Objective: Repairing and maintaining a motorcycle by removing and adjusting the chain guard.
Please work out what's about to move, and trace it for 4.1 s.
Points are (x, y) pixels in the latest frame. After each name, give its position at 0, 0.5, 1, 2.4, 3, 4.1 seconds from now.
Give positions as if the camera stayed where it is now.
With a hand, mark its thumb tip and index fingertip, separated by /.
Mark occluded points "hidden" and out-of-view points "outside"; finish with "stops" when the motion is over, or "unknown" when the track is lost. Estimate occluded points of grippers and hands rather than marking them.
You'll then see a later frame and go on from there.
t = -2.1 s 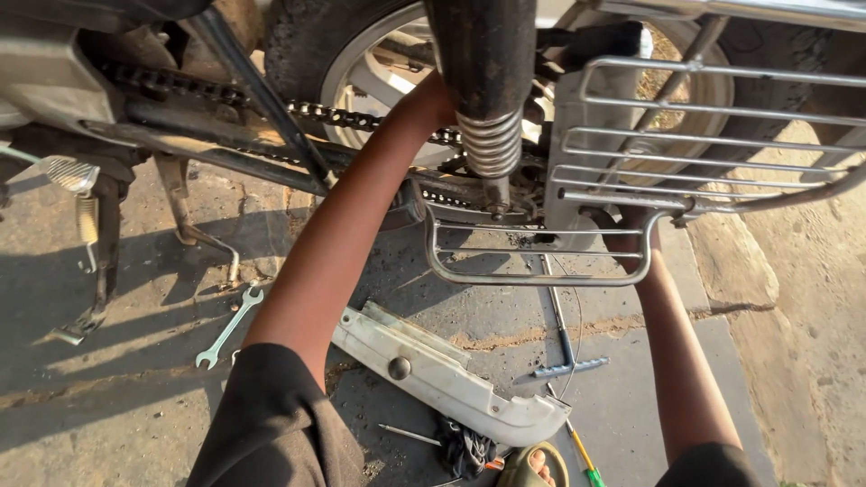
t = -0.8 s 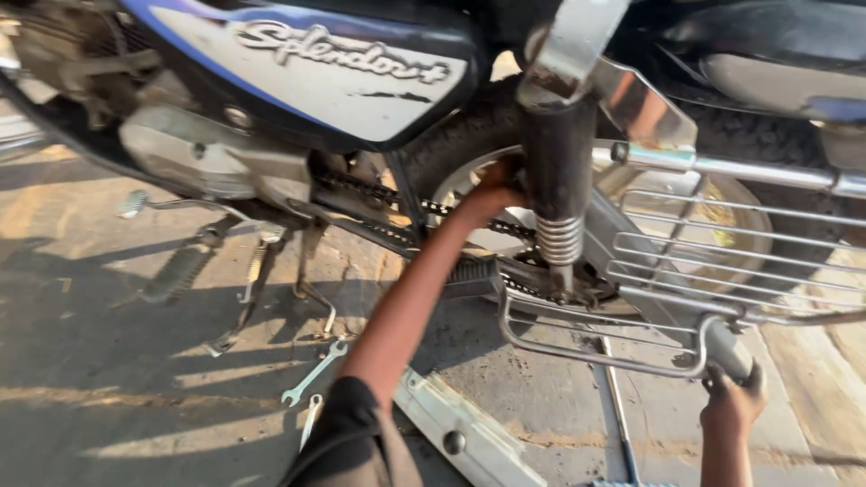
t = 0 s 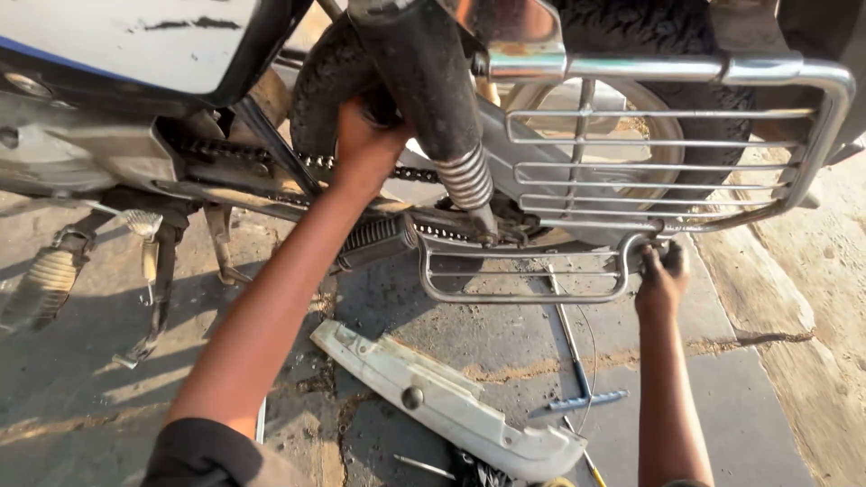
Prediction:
long grey upper chain guard: (521, 169) (522, 170) (507, 162) (495, 148) (506, 151) (441, 138)
left hand: (435, 112)/(422, 77) (414, 112)/(407, 83) (379, 56)/(372, 37) (347, 50)/(348, 53) (250, 80)/(236, 91) (264, 114)/(218, 74)
right hand: (647, 248)/(659, 236) (681, 246)/(699, 232) (704, 234)/(705, 220) (633, 249)/(684, 232) (645, 213)/(663, 204) (650, 234)/(683, 215)

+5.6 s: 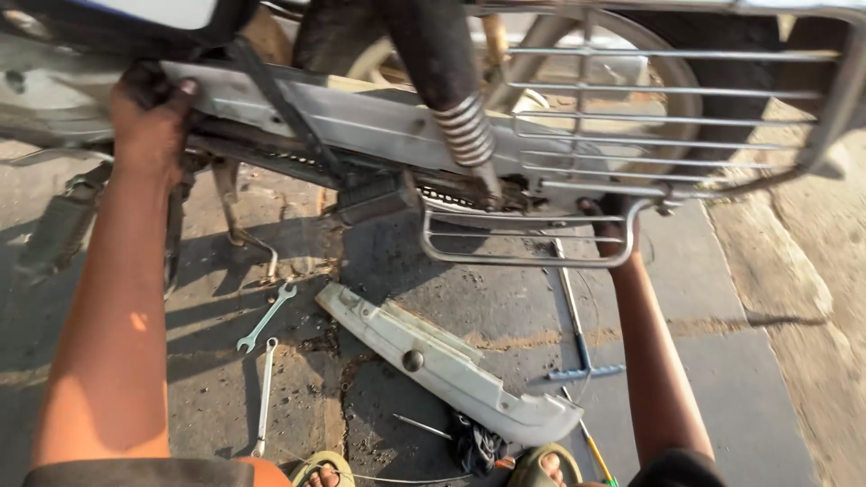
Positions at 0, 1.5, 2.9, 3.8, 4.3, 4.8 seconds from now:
long grey upper chain guard: (403, 130) (469, 128) (471, 118) (463, 142) (490, 137) (481, 153)
crumpled black plastic bag: (476, 446) (476, 446) (476, 446) (476, 446) (472, 422) (490, 425)
left hand: (185, 83)/(157, 61) (220, 108)/(222, 67) (250, 99)/(258, 44) (263, 104)/(280, 60) (275, 136)/(281, 107) (258, 177)/(262, 153)
right hand: (580, 204)/(599, 184) (628, 182)/(638, 177) (669, 150)/(642, 148) (468, 410)/(472, 399) (445, 406)/(447, 402) (466, 423)/(471, 407)

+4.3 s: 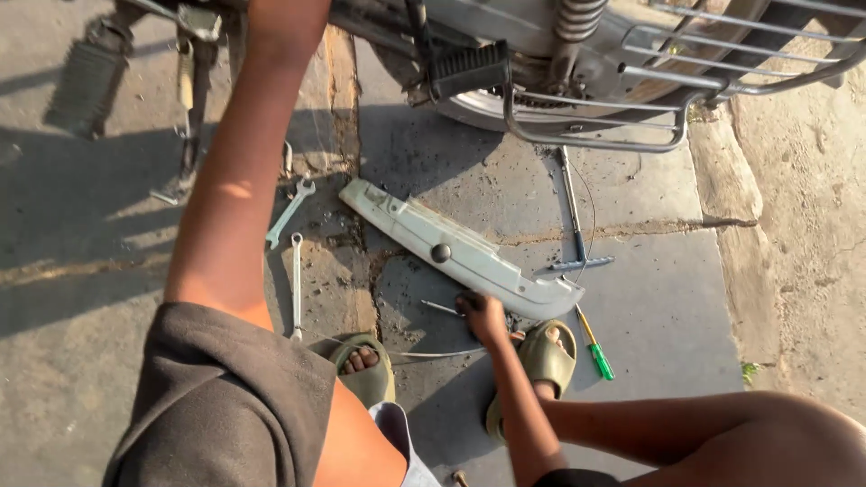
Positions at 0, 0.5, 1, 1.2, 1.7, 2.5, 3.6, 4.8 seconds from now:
long grey upper chain guard: (530, 20) (526, 34) (520, 49) (507, 34) (492, 14) (475, 9) (500, 16) (471, 9)
whitish lower chain guard with black cap: (460, 257) (460, 257) (462, 278) (458, 307) (447, 306) (449, 317) stops
crumpled black plastic bag: (487, 311) (503, 315) (486, 357) hidden hidden hidden hidden hidden
left hand: (307, 12)/outside (290, 60)/(297, 29) (200, 150)/(201, 127) (195, 176)/(194, 155) (267, 47)/(269, 20) outside outside (456, 90)/(450, 90)
right hand: (460, 302)/(460, 299) (479, 315)/(482, 303) (460, 312)/(472, 257) (458, 340)/(461, 284) (452, 339)/(447, 282) (317, 207)/(315, 202) (367, 199)/(359, 191) (523, 199)/(523, 193)

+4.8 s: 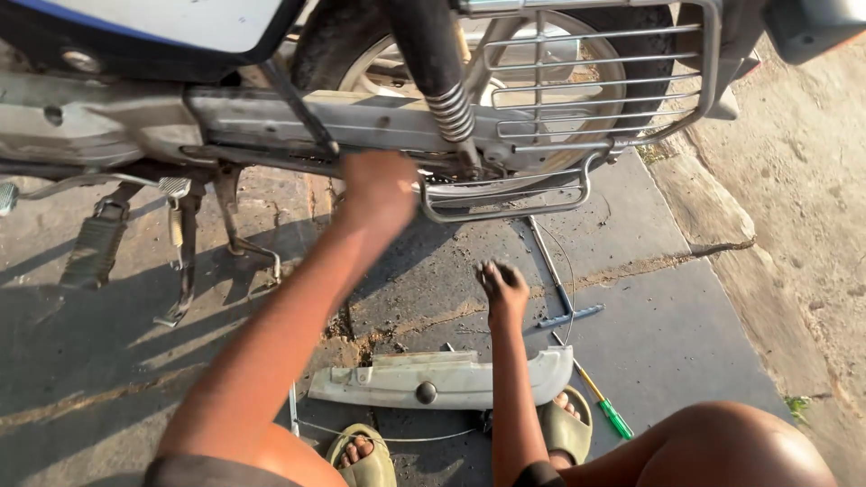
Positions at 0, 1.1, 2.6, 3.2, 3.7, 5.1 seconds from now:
long grey upper chain guard: (395, 124) (406, 139) (386, 137) (384, 136) (386, 137) (391, 139)
left hand: (395, 186)/(390, 187) (490, 149)/(484, 148) (466, 169)/(470, 146) (473, 164)/(477, 136) (475, 157)/(475, 125) (480, 154)/(487, 122)
right hand: (492, 267)/(493, 261) (538, 200)/(531, 196) (482, 186)/(486, 178) (480, 183)/(486, 184) stops

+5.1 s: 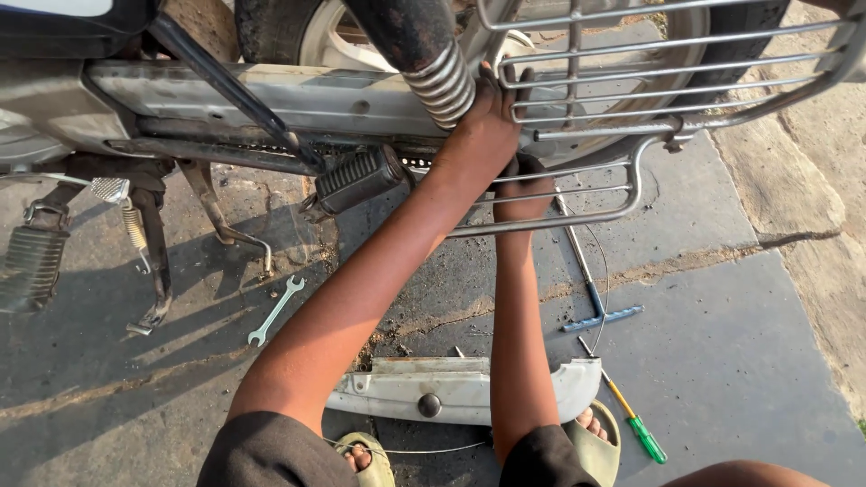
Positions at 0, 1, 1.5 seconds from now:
long grey upper chain guard: (387, 103) (349, 100) (349, 100)
left hand: (506, 118)/(516, 74) (439, 215)/(456, 188) outside/(437, 462)
right hand: (508, 157)/(505, 157) (578, 150)/(570, 151) (561, 166)/(588, 146)

